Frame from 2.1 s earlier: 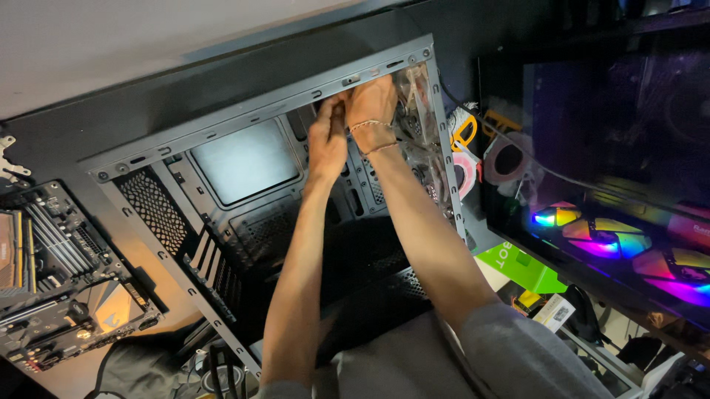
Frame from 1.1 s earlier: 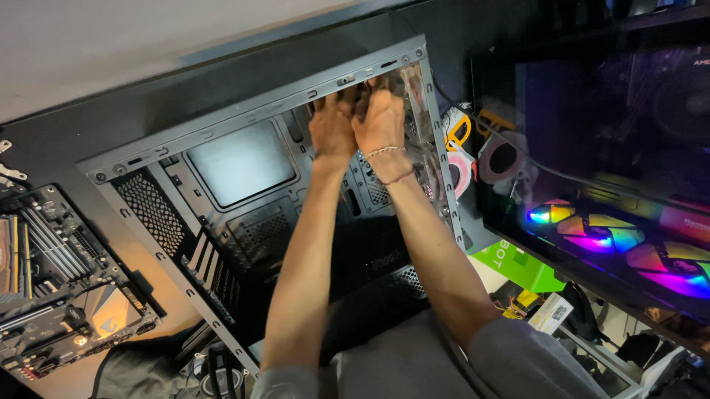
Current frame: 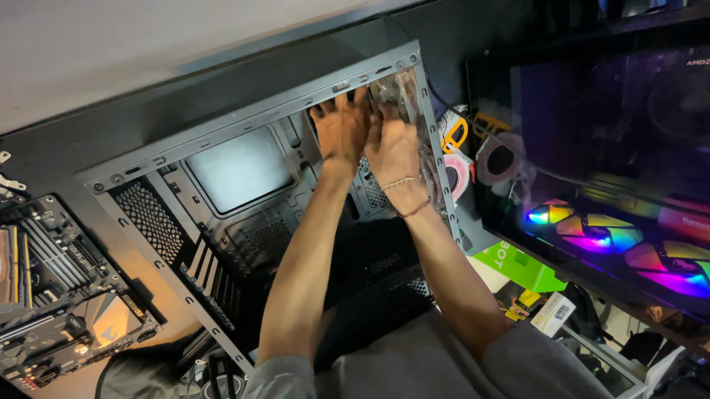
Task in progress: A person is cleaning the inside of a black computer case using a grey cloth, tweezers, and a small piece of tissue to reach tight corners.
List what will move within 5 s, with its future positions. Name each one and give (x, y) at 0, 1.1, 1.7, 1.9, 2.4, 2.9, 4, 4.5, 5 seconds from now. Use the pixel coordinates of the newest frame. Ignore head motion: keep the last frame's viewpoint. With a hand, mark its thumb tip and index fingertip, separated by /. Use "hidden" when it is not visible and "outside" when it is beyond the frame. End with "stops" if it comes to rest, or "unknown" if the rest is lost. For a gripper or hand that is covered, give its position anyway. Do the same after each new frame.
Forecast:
left hand: (372, 113)/(366, 80) (317, 148)/(313, 113) (304, 143)/(311, 112) (305, 141)/(308, 112) (297, 142)/(300, 107) (303, 144)/(309, 112) (331, 131)/(322, 95) (349, 123)/(350, 89) (365, 109)/(362, 83)
right hand: (372, 113)/(375, 120) (344, 105)/(353, 104) (312, 121)/(324, 121) (314, 121)/(319, 123) (329, 106)/(328, 115) (315, 108)/(317, 112) (351, 113)/(353, 108) (367, 113)/(371, 105) (359, 132)/(370, 117)

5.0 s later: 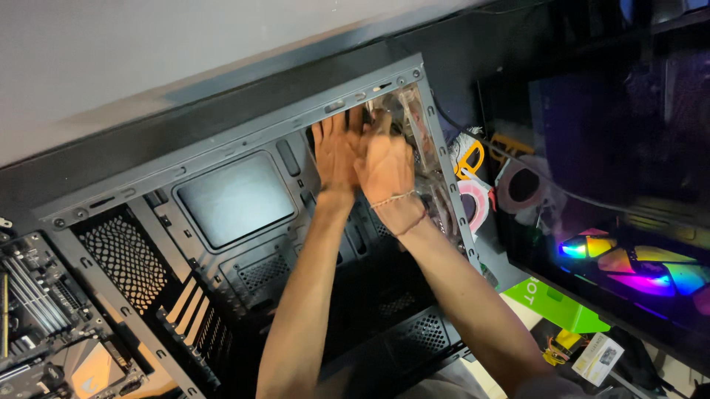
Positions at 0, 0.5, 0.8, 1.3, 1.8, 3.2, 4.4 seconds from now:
left hand: (364, 129)/(360, 102) (352, 137)/(346, 104) (345, 141)/(332, 105) (346, 144)/(344, 110) (348, 117)/(353, 105) (322, 143)/(320, 119) (310, 144)/(273, 128)
right hand: (357, 152)/(368, 137) (353, 129)/(359, 126) (350, 116)/(355, 118) (348, 137)/(360, 137) (367, 130)/(369, 126) (348, 127)/(353, 128) (332, 147)/(335, 146)

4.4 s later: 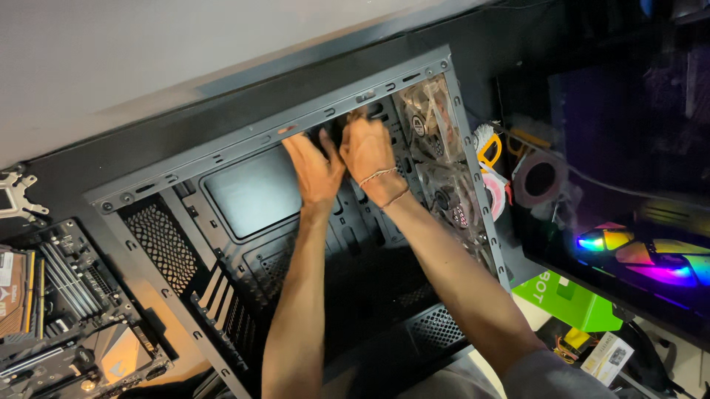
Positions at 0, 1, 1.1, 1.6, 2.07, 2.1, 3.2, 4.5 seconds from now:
small white tissue: hidden (316, 117) (315, 119) (315, 118) (316, 117) (317, 119) (333, 153) (349, 112)
metal tweezers: hidden hidden hidden (360, 139) (371, 134) (372, 134) (352, 151) (379, 141)
left hand: (325, 135)/(290, 119) (316, 131)/(295, 109) (312, 136)/(299, 113) (309, 123)/(306, 125) (305, 125)/(302, 123) (306, 127)/(302, 127) (327, 153)/(325, 148) (349, 123)/(346, 123)
right hand: (347, 139)/(349, 138) (315, 136)/(319, 141) (311, 142)/(312, 140) (368, 152)/(366, 146) (380, 149)/(377, 144) (381, 148)/(378, 143) (365, 166)/(360, 155) (391, 159)/(386, 153)

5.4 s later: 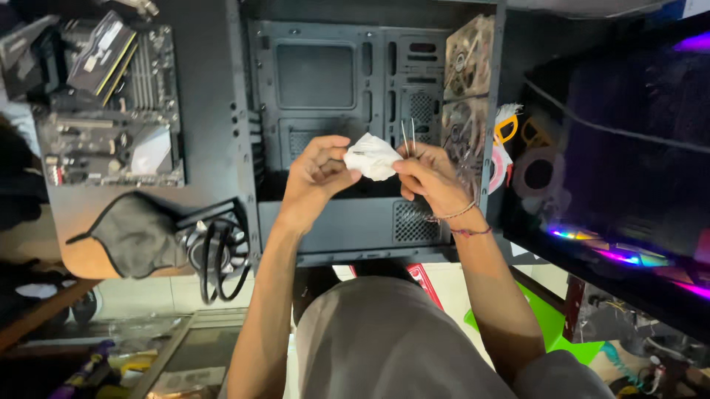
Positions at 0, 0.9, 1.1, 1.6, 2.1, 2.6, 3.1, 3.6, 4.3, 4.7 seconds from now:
small white tissue: (372, 157) (213, 368) (189, 394) (178, 396) (237, 280) (283, 219) (283, 218) (243, 285) (377, 291) (491, 246)
metal tweezers: (409, 139) (232, 366) (195, 395) (223, 301) (234, 261) (295, 181) (282, 197) (310, 215) (435, 295) (538, 248)
teal toothbrush with dark head: hidden hidden hidden (297, 166) (297, 166) (288, 182) (279, 204) (233, 298) (396, 320) (515, 254)
left hand: (360, 175)/(349, 144) outside/(159, 384) outside outside/(144, 396) (231, 289)/(223, 276) (280, 223)/(277, 216) (280, 223)/(276, 218) (234, 291)/(228, 283) (390, 313)/(387, 292) (504, 255)/(503, 242)
right hand: (393, 167)/(394, 162) (219, 389)/(223, 371) outside outside (236, 271)/(236, 270) (297, 187)/(295, 180) (279, 200)/(282, 199) (235, 283)/(236, 281) (420, 289)/(413, 279) (524, 241)/(523, 238)

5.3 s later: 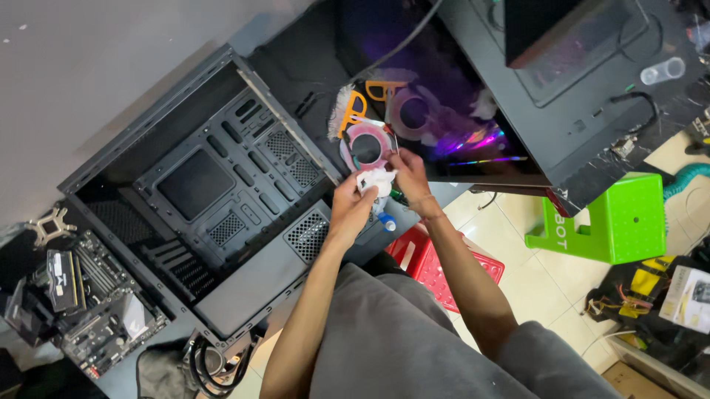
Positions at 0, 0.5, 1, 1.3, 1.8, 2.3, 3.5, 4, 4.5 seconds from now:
small white tissue: (375, 182) (349, 190) (353, 162) (353, 162) (353, 162) (353, 162) (353, 162) hidden hidden
metal tweezers: (394, 146) (366, 170) (393, 164) (348, 195) (236, 293) (297, 231) hidden hidden hidden
left hand: (378, 185)/(374, 169) (341, 196)/(341, 189) (342, 191)/(358, 190) (324, 214)/(334, 219) (220, 292)/(222, 292) (229, 267)/(253, 261) (358, 188)/(369, 200) (264, 269)/(278, 283) (175, 349)/(191, 361)
right hand: (388, 153)/(384, 160) (356, 181)/(360, 184) (388, 165)/(388, 168) (363, 199)/(356, 209) (249, 294)/(243, 285) (318, 242)/(309, 231) (403, 180)/(396, 177) (291, 241)/(280, 237) (203, 318)/(193, 317)

